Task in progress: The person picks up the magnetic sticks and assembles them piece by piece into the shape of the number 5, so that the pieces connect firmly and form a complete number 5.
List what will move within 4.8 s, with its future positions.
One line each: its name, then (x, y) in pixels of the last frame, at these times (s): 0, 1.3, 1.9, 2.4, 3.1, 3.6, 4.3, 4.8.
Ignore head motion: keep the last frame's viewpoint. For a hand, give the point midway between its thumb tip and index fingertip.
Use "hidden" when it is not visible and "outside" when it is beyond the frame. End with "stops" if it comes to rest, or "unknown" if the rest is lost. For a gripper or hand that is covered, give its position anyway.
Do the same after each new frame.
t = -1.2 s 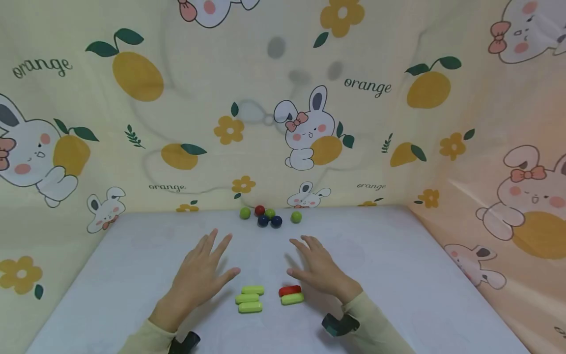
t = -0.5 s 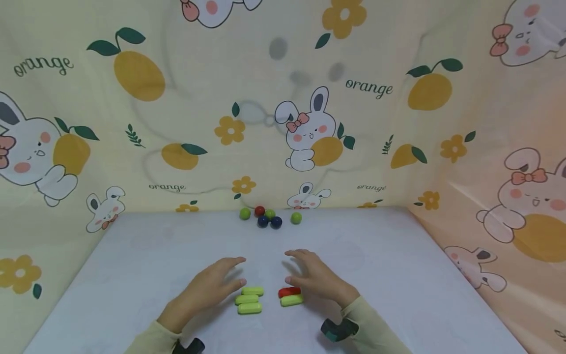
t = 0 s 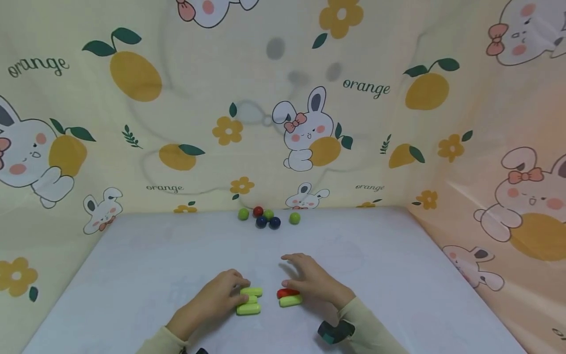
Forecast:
light green magnetic stick: (251, 292) (256, 274) stops
green magnetic ball: (294, 218) (294, 218) (294, 220) (295, 236) (281, 257) (274, 267) (269, 273) (269, 275)
left hand: (255, 292) (260, 274) (258, 275) stops
right hand: (287, 269) (303, 226) (298, 220) (297, 236) (283, 256) (277, 267) (272, 272) (271, 273)

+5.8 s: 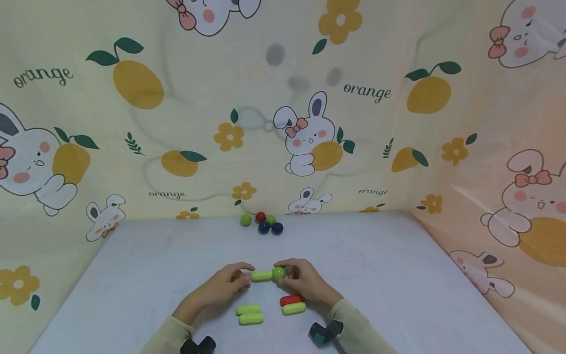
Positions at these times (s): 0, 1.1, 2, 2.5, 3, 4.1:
green magnetic ball: (246, 220) (246, 220) (246, 220) (250, 227) (249, 228) (242, 238)
left hand: (258, 273) (249, 227) (252, 218) (256, 224) (256, 227) (249, 236)

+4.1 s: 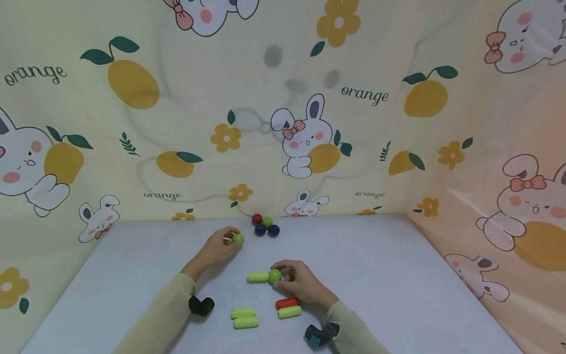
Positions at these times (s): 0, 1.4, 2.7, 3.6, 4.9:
light green magnetic stick: (258, 278) (258, 277) (262, 268) stops
green magnetic ball: (275, 276) (275, 275) (278, 266) stops
green magnetic ball: (238, 240) (237, 266) (246, 268) stops
left hand: (245, 238) (243, 265) (252, 267) (244, 267) (252, 300)
right hand: (278, 276) (277, 275) (281, 266) (282, 261) (283, 261)

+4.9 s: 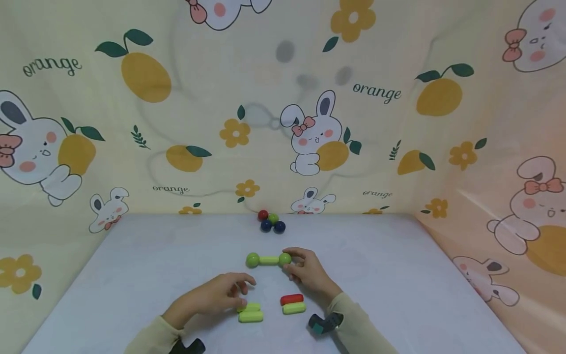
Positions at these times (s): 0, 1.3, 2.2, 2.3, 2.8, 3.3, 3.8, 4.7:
light green magnetic stick: (249, 307) (241, 301) (249, 279) (250, 277) (252, 278) (252, 277) stops
left hand: (257, 295) (248, 300) (255, 277) (256, 276) (259, 279) (259, 277) stops

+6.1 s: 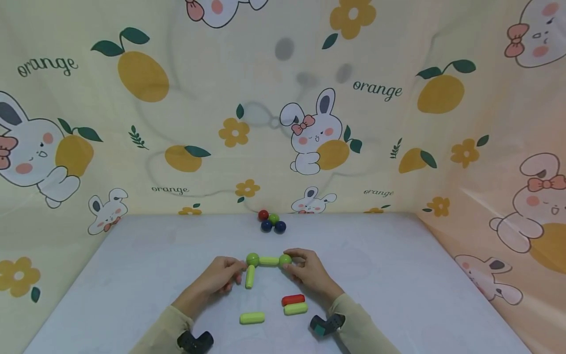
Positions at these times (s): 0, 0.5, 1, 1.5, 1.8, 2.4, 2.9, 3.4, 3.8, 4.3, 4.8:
left hand: (252, 267) (248, 257) (253, 255) (258, 258) stops
right hand: (287, 258) (287, 258) (287, 259) (288, 259) (288, 259) (288, 259) (293, 252) (294, 230) (290, 225) (285, 227) (287, 229)

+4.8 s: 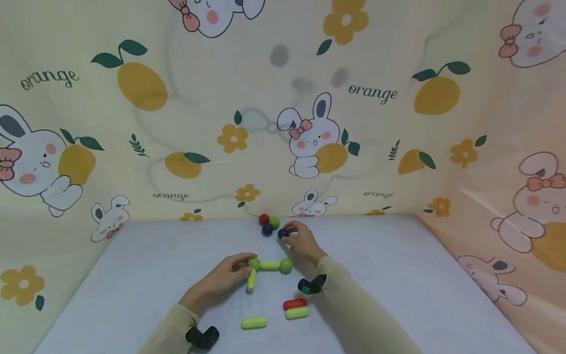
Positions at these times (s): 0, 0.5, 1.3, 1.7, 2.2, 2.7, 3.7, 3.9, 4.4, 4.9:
dark blue magnetic ball: (283, 234) (282, 244) (263, 282) (257, 291) (254, 296) stops
right hand: (288, 233) (287, 243) (268, 280) (262, 290) (258, 297) (257, 298) (257, 297) (257, 296) (258, 295) (267, 277)

